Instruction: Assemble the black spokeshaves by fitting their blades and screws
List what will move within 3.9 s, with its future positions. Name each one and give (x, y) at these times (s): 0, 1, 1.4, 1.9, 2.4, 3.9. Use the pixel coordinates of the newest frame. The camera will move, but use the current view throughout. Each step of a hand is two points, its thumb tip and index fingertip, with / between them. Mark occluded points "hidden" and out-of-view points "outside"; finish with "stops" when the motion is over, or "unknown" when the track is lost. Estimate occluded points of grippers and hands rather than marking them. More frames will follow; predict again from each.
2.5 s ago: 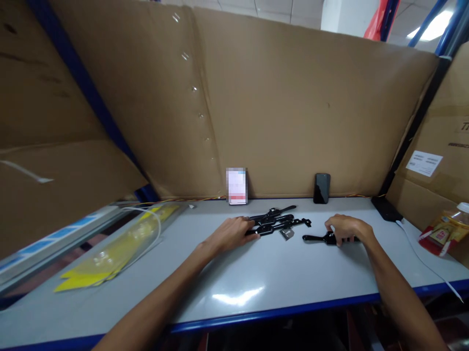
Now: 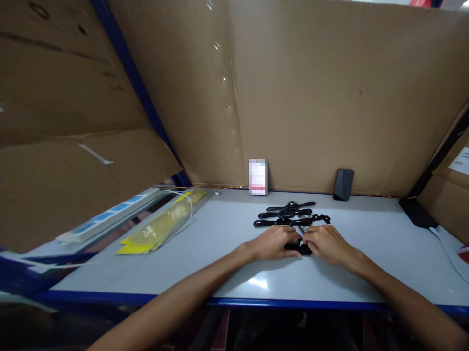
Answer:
right hand: (311, 240)/(306, 248) (311, 244)/(303, 250) (311, 242)/(304, 247) (309, 242)/(305, 251) (310, 244)/(308, 254) (301, 239)/(303, 239)

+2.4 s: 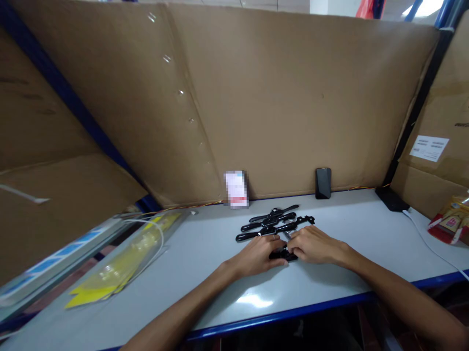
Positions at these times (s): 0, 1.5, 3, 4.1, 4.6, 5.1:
black spokeshave: (267, 230) (267, 230) (267, 230) (267, 230) (272, 224) (270, 221)
black spokeshave: (285, 254) (285, 251) (285, 249) (281, 241) (272, 231) (270, 228)
black spokeshave: (276, 212) (276, 212) (276, 212) (280, 207) (298, 204) (293, 245)
left hand: (288, 263)/(285, 252) (287, 262)/(280, 248) (281, 255)/(285, 247) (277, 246)/(277, 242) (264, 236)/(266, 232) (261, 226)/(263, 220)
right hand: (296, 248)/(295, 258) (288, 244)/(290, 244) (318, 213)/(315, 214) (295, 208)/(291, 210) (313, 211)/(311, 211) (313, 242)/(308, 244)

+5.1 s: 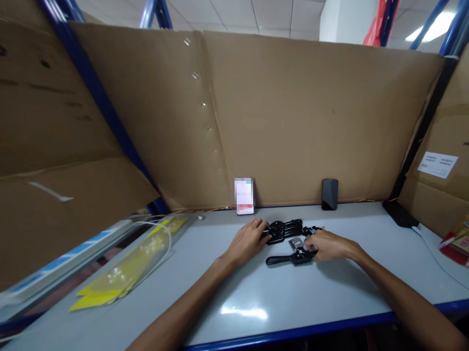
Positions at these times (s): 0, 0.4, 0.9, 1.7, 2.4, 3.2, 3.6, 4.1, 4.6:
black spokeshave: (300, 257) (292, 264) (292, 263) (285, 263) stops
left hand: (267, 236)/(269, 230) (271, 240)/(274, 241) (282, 254)/(282, 252) (294, 272)/(282, 266) (295, 275)/(281, 266) (296, 277)/(283, 263) stops
right hand: (320, 256)/(314, 257) (308, 260)/(301, 262) (313, 233)/(310, 236) (293, 260)/(291, 259) (293, 264)/(290, 261) (297, 261)/(294, 261) (294, 267)/(292, 269) (295, 260)/(293, 262) (300, 260)/(294, 266)

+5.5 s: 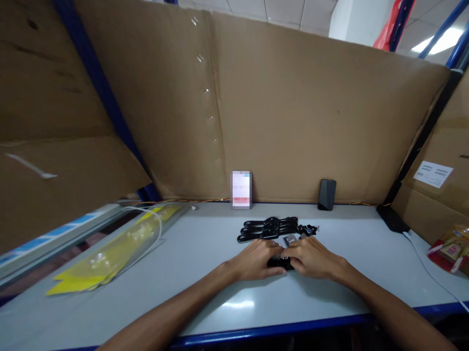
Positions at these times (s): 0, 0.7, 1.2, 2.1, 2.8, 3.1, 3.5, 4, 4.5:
right hand: (294, 257)/(286, 263) (294, 258)/(291, 268) (289, 258)/(287, 262) (286, 259)/(285, 261) (287, 254)/(290, 256) (286, 252)/(285, 252) (285, 245)/(291, 245) (303, 231)/(305, 234) (319, 225)/(317, 227)

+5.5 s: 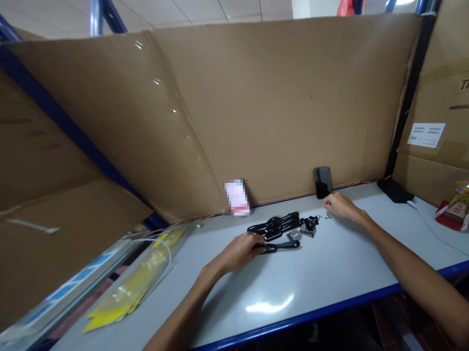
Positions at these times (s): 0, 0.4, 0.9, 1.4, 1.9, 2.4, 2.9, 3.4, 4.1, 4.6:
black spokeshave: (267, 248) (270, 241) (274, 241) stops
left hand: (262, 248)/(259, 254) (264, 243)/(261, 248) (268, 240)/(267, 242) (268, 239)/(268, 240) (261, 227)/(262, 227) (239, 233)/(240, 237) (240, 239)/(246, 237) (240, 239)/(246, 237) (240, 238)/(245, 238) (241, 235)/(243, 235)
right hand: (327, 206)/(326, 210) (326, 207)/(325, 211) (326, 208)/(325, 211) (326, 208)/(326, 212) (321, 205)/(325, 212) (302, 231)/(298, 230) (301, 231)/(300, 232) (301, 231)/(301, 232) (299, 232)/(300, 233) (300, 224)/(299, 224)

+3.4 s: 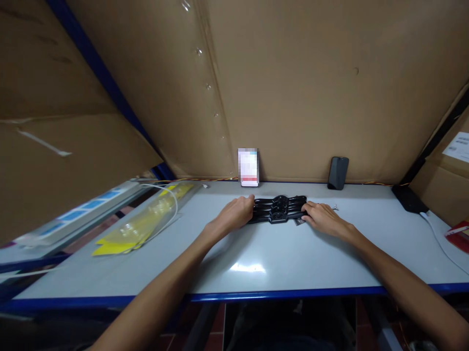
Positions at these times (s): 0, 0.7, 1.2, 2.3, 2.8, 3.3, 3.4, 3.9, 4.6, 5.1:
black spokeshave: (278, 217) (278, 217) (278, 217) (278, 217) (277, 217) (278, 221) (279, 223) (279, 231) (282, 231) (285, 230)
square steel blade: (300, 221) (300, 221) (300, 221) (299, 222) (300, 222) (307, 226) (308, 227) (323, 216) stops
left hand: (245, 209)/(251, 208) (245, 208)/(249, 210) (247, 205)/(248, 206) (256, 208)/(264, 210) (270, 221)/(275, 214) (271, 225)/(276, 218) (273, 227)/(277, 220) (267, 231)/(281, 229) (270, 232)/(286, 229) (275, 232)/(290, 227)
right hand: (306, 217)/(305, 217) (304, 217)/(304, 218) (307, 209)/(305, 210) (307, 226)/(306, 233) (309, 226)/(310, 234) unknown

